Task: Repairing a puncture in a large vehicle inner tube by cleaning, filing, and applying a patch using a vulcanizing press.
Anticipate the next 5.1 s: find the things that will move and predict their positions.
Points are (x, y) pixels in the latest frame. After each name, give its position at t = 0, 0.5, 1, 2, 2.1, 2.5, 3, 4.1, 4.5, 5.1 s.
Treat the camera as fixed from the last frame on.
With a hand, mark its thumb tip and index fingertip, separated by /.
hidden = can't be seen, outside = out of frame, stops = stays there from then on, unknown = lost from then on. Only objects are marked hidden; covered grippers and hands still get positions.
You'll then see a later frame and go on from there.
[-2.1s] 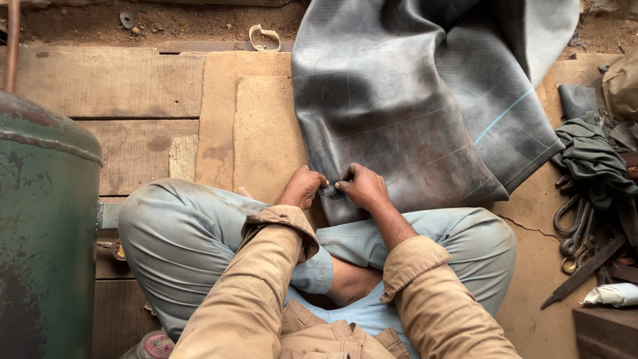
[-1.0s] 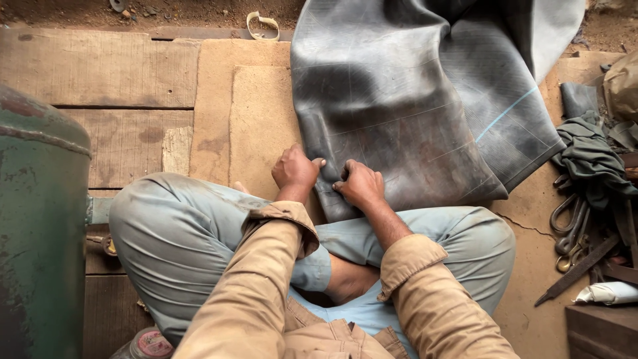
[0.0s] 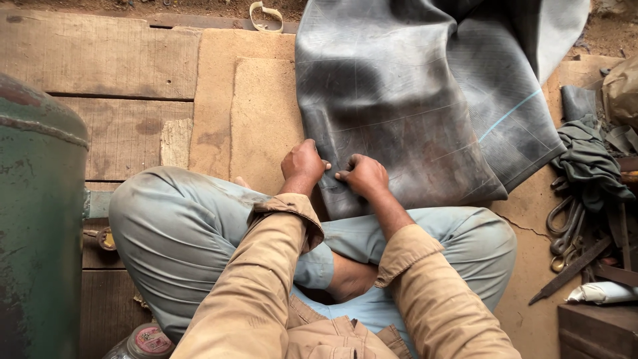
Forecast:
left hand: (329, 166)/(313, 156) (330, 165)/(315, 157) (329, 171)/(315, 157) (325, 155)/(314, 157) (325, 155)/(314, 157) (324, 153)/(315, 160) (324, 148)/(315, 162) (317, 128)/(300, 142) (313, 127)/(296, 132) (314, 120)/(298, 129)
right hand: (336, 176)/(350, 170) (337, 178)/(351, 170) (337, 177)/(351, 168) (338, 177)/(351, 169) (337, 176)/(351, 168) (333, 170)/(352, 171) (331, 162)/(350, 174) (336, 165)/(321, 149) stops

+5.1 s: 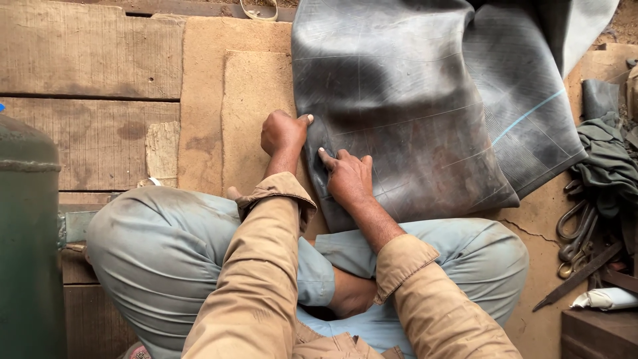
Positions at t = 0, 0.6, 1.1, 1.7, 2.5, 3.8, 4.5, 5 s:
large black rubber inner tube: (442, 104) (441, 100) (437, 100) (451, 90) (463, 98) (465, 81) (470, 101) (457, 102)
long flat metal file: (580, 274) (580, 274) (580, 274) (580, 274) (580, 274) (579, 274) (520, 249) (340, 209)
left hand: (312, 119)/(294, 128) (313, 118)/(294, 128) (312, 117)/(294, 127) (314, 142)/(304, 152) (308, 151)/(327, 153) (288, 162)/(310, 163) (309, 194)/(321, 184) (320, 229)/(324, 206)
right hand: (335, 168)/(319, 151) (338, 184)/(332, 156) (338, 192)/(324, 166) (380, 172)/(371, 153) (358, 239)/(424, 188) (586, 266)/(581, 265) (520, 242)/(508, 242) (357, 246)/(345, 256)

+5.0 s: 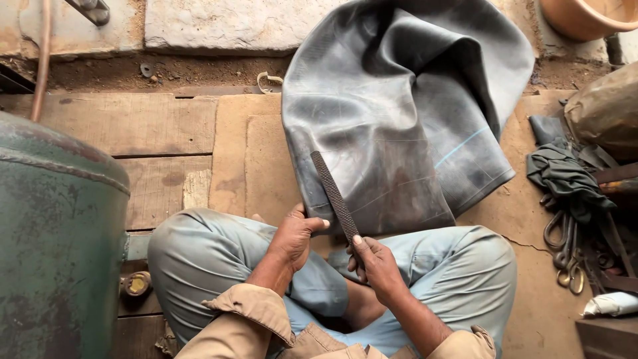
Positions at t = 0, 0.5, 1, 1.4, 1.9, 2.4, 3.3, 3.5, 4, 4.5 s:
large black rubber inner tube: (404, 116) (400, 113) (400, 116) (395, 96) (406, 112) (408, 122) (398, 109) (399, 117) (396, 132) (391, 97)
long flat metal file: (337, 201) (348, 207) (325, 182) (348, 229) (332, 194) (323, 189) (356, 184) (369, 164) (353, 161) hidden
left hand: (325, 222)/(326, 205) (326, 221)/(331, 211) (326, 215)/(331, 207) (321, 209)/(325, 200) (317, 220)/(322, 211) (311, 214)/(313, 210) (290, 181)/(307, 178) (290, 184)/(294, 187) (361, 164)/(320, 142) (375, 116)/(350, 96)
right hand: (357, 237)/(349, 250) (369, 249)/(369, 225) (341, 225)/(345, 198) (372, 272)/(370, 245) (349, 235)/(349, 212) (341, 222)/(341, 203) (364, 202)/(358, 206) (377, 185)/(372, 183) (525, 196)/(530, 196) (452, 192)/(468, 184)

